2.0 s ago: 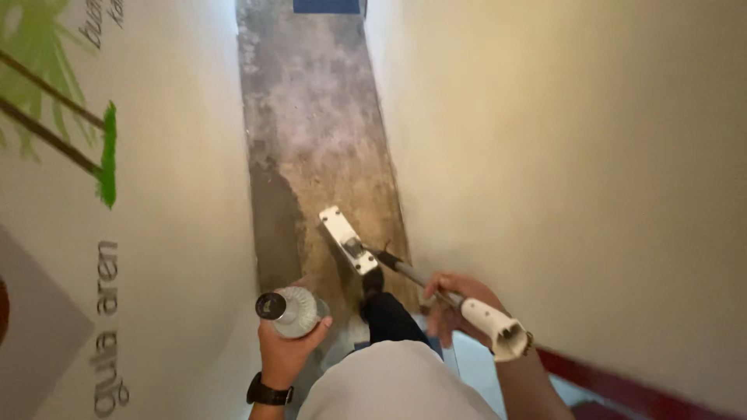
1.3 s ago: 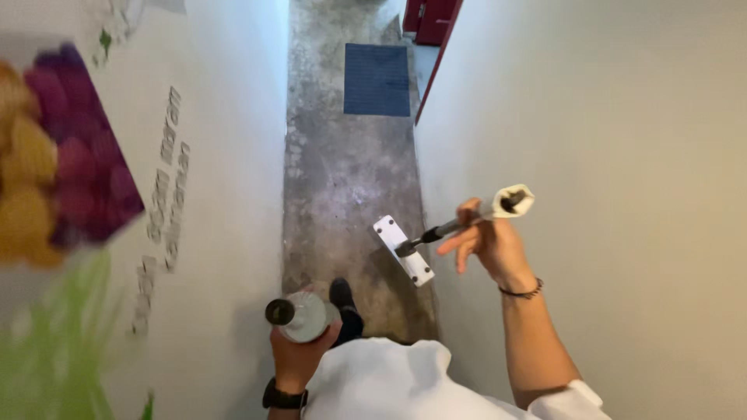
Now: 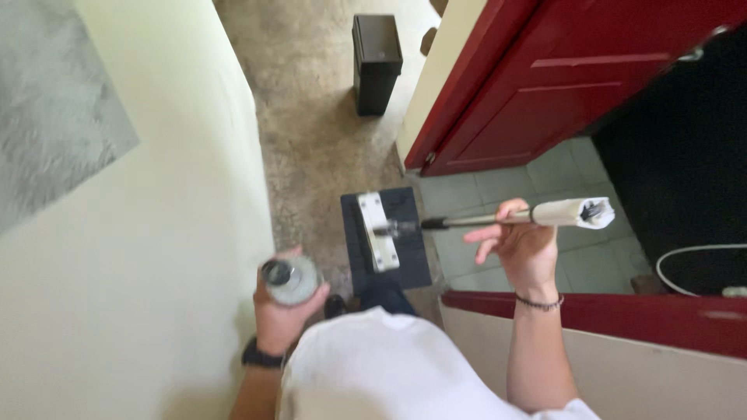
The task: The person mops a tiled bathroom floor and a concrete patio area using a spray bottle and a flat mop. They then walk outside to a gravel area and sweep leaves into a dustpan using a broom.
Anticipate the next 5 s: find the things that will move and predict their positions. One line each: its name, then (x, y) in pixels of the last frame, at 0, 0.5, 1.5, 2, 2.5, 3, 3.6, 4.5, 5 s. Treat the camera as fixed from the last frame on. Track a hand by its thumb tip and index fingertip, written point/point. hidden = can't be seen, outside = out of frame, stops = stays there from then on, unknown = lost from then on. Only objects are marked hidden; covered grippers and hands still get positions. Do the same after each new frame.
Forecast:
flat mop with white head and metal pole: (438, 223) outside outside outside outside outside outside outside outside
clear bottle with black cap and red label: (292, 280) (274, 54) outside outside outside outside outside outside outside
left hand: (325, 288)/(294, 257) (303, 60)/(279, 40) outside outside outside outside outside outside outside
right hand: (558, 207)/(501, 219) outside outside outside outside outside outside outside outside

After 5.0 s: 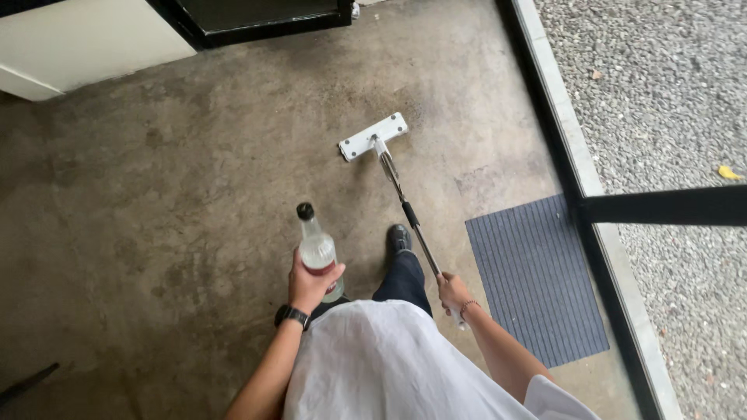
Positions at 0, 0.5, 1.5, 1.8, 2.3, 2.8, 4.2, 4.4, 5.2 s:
flat mop with white head and metal pole: (410, 213) (398, 118) (453, 208) (421, 96) (477, 210) (461, 74) (428, 201) (381, 155) (396, 119)
clear bottle with black cap and red label: (317, 255) (370, 214) (348, 224) (362, 224) (388, 195) (392, 178) (337, 219) (340, 239) (332, 242)
left hand: (341, 267)/(313, 248) (401, 219)/(375, 204) (378, 227)/(354, 211) (391, 223)/(366, 207) (415, 204)/(390, 188) (422, 183)/(394, 171) (363, 216)/(336, 214) (365, 232)/(340, 230) (360, 234)/(336, 227)
right hand: (437, 275)/(434, 280) (423, 170)/(424, 192) (486, 269)/(493, 301) (435, 141)/(435, 164) (498, 282)/(499, 318) (466, 124)/(463, 153) (488, 247)/(510, 269) (429, 189)/(451, 208) (427, 161)/(434, 183)

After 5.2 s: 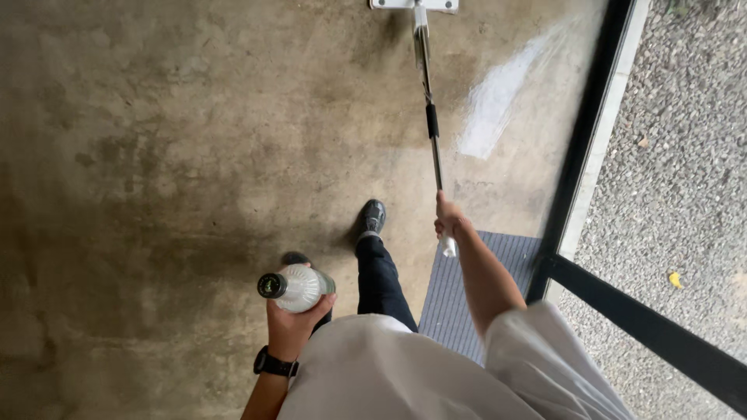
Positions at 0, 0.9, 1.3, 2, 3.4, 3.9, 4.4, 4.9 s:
flat mop with white head and metal pole: (432, 120) (431, 195) (422, 132) (381, 254) (332, 181) (272, 185) (186, 155) (49, 5)
clear bottle with black cap and red label: (298, 287) (335, 296) (310, 288) (221, 317) (200, 223) (122, 192) outside outside
left hand: (333, 291)/(310, 266) (366, 307)/(338, 274) (348, 302)/(318, 274) (256, 335)/(225, 302) (202, 210)/(215, 207) (107, 168)/(131, 171) outside/(12, 208) outside
right hand: (440, 187)/(434, 211) (440, 265)/(438, 301) (433, 201)/(434, 233) (394, 339)/(390, 354) (359, 218)/(372, 243) (319, 246)/(331, 272) (237, 221)/(253, 240) (129, 72)/(152, 103)

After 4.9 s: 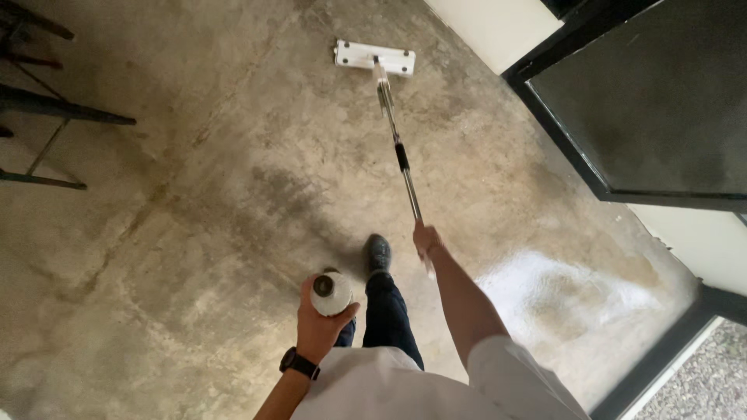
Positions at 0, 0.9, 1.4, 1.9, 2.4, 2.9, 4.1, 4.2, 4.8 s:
flat mop with white head and metal pole: (402, 156) (413, 103) (449, 238) (446, 290) (473, 247) (467, 306) outside outside outside
clear bottle with black cap and red label: (330, 294) (343, 270) (335, 292) (341, 302) (335, 313) (348, 348) outside outside outside
left hand: (357, 305)/(325, 275) (376, 273)/(337, 245) (367, 295)/(330, 264) (366, 315)/(347, 273) (362, 335)/(342, 287) (366, 370)/(362, 324) outside outside outside
right hand: (415, 217)/(415, 244) (441, 159)/(446, 182) (461, 312)/(461, 343) (437, 328)/(429, 358) (450, 304)/(436, 324) (442, 368)/(421, 395) outside outside outside

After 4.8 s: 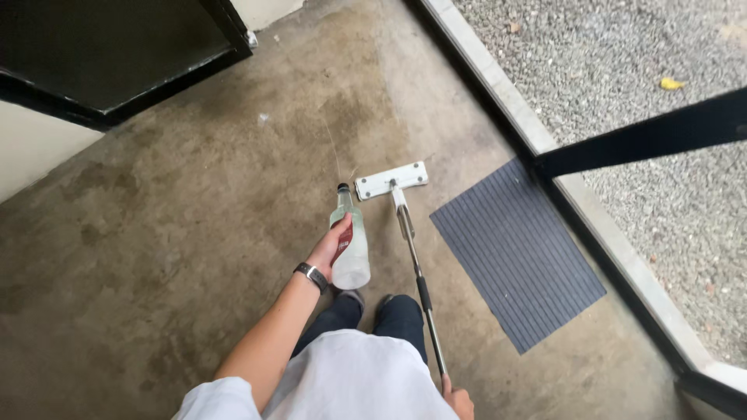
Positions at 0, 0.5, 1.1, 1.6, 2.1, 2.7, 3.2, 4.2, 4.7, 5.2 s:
flat mop with white head and metal pole: (424, 293) (418, 110) (500, 178) (413, 16) (404, 114) (417, 146) (388, 129) (323, 173) (334, 170) (232, 129)
clear bottle with black cap and red label: (348, 240) (379, 177) (440, 107) (406, 115) (371, 140) (348, 168) (333, 190) (266, 291) (251, 254) (247, 243)
left hand: (350, 211)/(358, 226) (378, 160)/(383, 171) (465, 110)/(439, 100) (436, 119)/(407, 109) (400, 134)/(368, 134) (381, 164)/(347, 164) (362, 183)/(324, 184) (289, 279)/(257, 282) (273, 238)/(246, 247) (272, 224)/(238, 237)
right hand: (444, 368)/(449, 395) (440, 156)/(445, 184) (536, 214)/(548, 248) (433, 64)/(438, 91) (440, 152)/(453, 183) (465, 182)/(489, 205) (432, 165)/(453, 190) (374, 198)/(400, 215) (388, 187)/(422, 203) (287, 145)/(310, 158)

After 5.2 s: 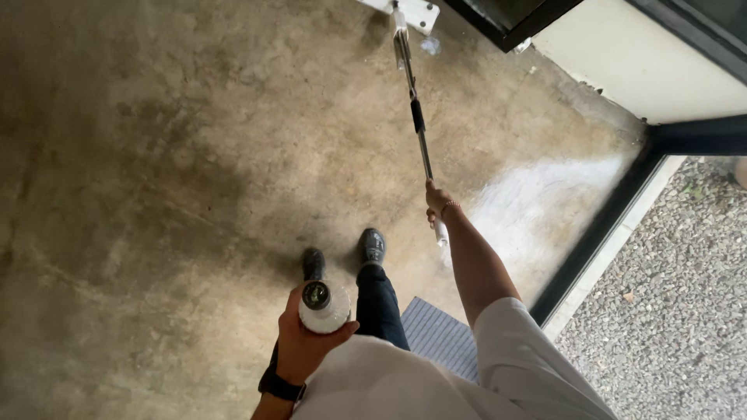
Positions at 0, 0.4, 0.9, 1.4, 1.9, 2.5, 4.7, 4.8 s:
flat mop with white head and metal pole: (417, 115) (405, 231) (325, 205) (258, 173) (248, 232) (265, 228) (196, 220) hidden
clear bottle with black cap and red label: (323, 307) (310, 314) (154, 328) (43, 344) outside outside outside outside
left hand: (355, 327)/(323, 287) (340, 328)/(313, 287) (180, 347)/(163, 307) (70, 364)/(55, 325) (22, 351)/outside (10, 262)/outside outside outside
right hand: (426, 182)/(424, 206) (425, 301)/(428, 335) (330, 275)/(335, 300) (269, 237)/(270, 264) (260, 304)/(279, 326) (277, 303)/(299, 321) (186, 289)/(215, 311) unknown

